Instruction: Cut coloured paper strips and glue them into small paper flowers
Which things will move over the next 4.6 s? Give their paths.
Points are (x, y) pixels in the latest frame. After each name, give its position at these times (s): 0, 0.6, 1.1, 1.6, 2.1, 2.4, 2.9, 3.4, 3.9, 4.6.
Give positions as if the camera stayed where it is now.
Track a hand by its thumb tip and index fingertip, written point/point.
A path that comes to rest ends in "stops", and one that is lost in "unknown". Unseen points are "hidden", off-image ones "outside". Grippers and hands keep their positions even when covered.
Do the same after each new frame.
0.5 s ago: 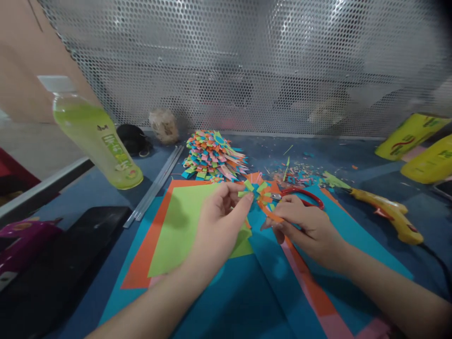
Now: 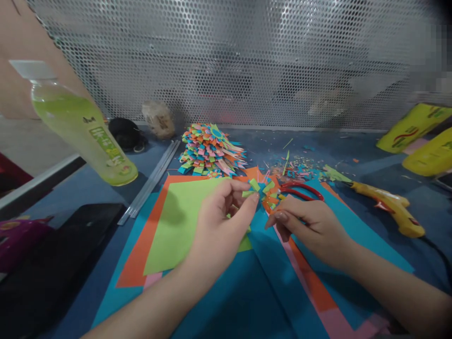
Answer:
small multicoloured paper flower: (262, 192) (269, 195) (268, 196) (268, 198) (267, 199) (270, 201) (259, 191) (283, 214) (267, 221) (268, 223)
short orange paper strip: (271, 204) (278, 202) (279, 204) (280, 203) (279, 202) (283, 202) (271, 192) hidden hidden hidden
left hand: (259, 196)/(253, 194) (267, 199)/(261, 198) (271, 204)/(261, 201) (272, 205)/(265, 208) (272, 207)/(266, 205) (274, 210)/(270, 207) (260, 198)/(258, 190) (263, 212)/(292, 199) (268, 199)/(264, 170) (271, 203)/(266, 185)
right hand: (275, 212)/(277, 236) (271, 207)/(272, 227) (277, 210)/(277, 228) (275, 212)/(279, 226) (275, 214)/(281, 225) (276, 212)/(281, 223) (277, 214)/(278, 222) (286, 208)/(294, 225) (281, 219)/(292, 234) (279, 223)/(290, 236)

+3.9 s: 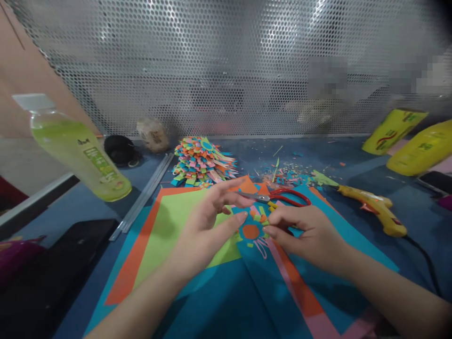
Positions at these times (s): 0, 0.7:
left hand: (249, 210)/(246, 182) (251, 213)/(249, 196)

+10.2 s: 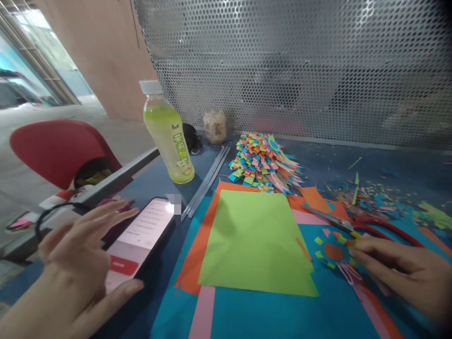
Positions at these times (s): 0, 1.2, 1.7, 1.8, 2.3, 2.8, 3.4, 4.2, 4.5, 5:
small multicoloured paper flower: (334, 251) hidden hidden (333, 251) (336, 253) (352, 260) (339, 232) (353, 246) (373, 246) (388, 262)
lime green paper sheet: (256, 239) (256, 239) (256, 239) (256, 239) (256, 239) (264, 219) (259, 232) stops

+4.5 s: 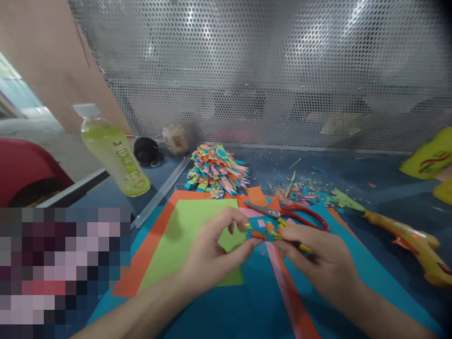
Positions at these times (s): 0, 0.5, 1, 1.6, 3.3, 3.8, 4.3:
small multicoloured paper flower: (263, 231) (263, 240) (265, 241) (268, 244) (269, 230) (269, 226) (270, 224)
left hand: (255, 239)/(250, 233) (240, 244)/(245, 247) (245, 249)/(249, 261) (249, 255)/(253, 270) (250, 259)/(248, 234) unknown
right hand: (275, 239)/(274, 246) (282, 239)/(281, 265) (274, 246)/(276, 258) (272, 248)/(272, 256) (271, 228)/(274, 226) (270, 222)/(276, 223) (270, 225)/(271, 223)

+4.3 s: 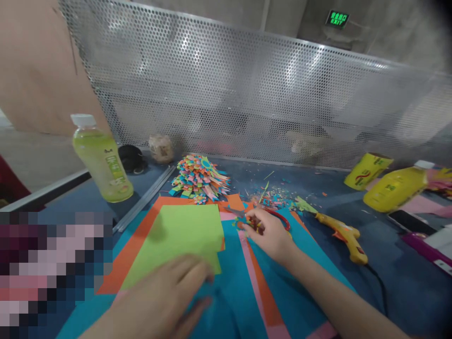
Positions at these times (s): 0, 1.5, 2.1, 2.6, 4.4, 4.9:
yellow hot glue gun: (344, 233) (344, 233) (344, 233) (344, 233) (337, 227) (280, 198)
small multicoloured paper flower: (244, 224) (243, 218) (247, 220) (247, 213) (231, 256) (231, 256)
short orange paper strip: (223, 244) hidden hidden hidden (224, 211) (214, 205)
left hand: (206, 280)/(214, 272) (226, 242)/(232, 232) (220, 229)/(224, 215) (233, 227)/(236, 193) (223, 210)/(214, 202) (214, 204)/(207, 199)
right hand: (245, 224)/(246, 223) (247, 220)/(247, 217) (248, 220)/(248, 219) (253, 215)/(253, 216) (323, 220)/(349, 228) (279, 210)/(293, 209)

